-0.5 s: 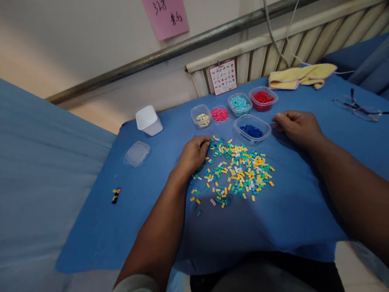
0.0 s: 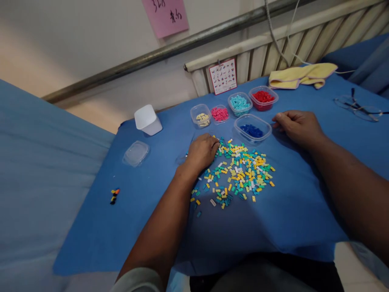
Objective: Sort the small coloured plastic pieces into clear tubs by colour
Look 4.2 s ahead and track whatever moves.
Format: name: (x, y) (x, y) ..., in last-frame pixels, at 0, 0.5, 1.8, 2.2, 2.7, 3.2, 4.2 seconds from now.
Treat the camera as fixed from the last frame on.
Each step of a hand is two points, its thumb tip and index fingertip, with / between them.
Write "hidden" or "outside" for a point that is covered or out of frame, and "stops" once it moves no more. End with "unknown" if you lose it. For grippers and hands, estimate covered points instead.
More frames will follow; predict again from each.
left hand: (219, 144)/(219, 146) (217, 147)/(218, 154) (201, 149)/(203, 150) (186, 154)/(189, 154) (187, 169)/(190, 168) (189, 176)/(194, 171) (185, 165)/(188, 163)

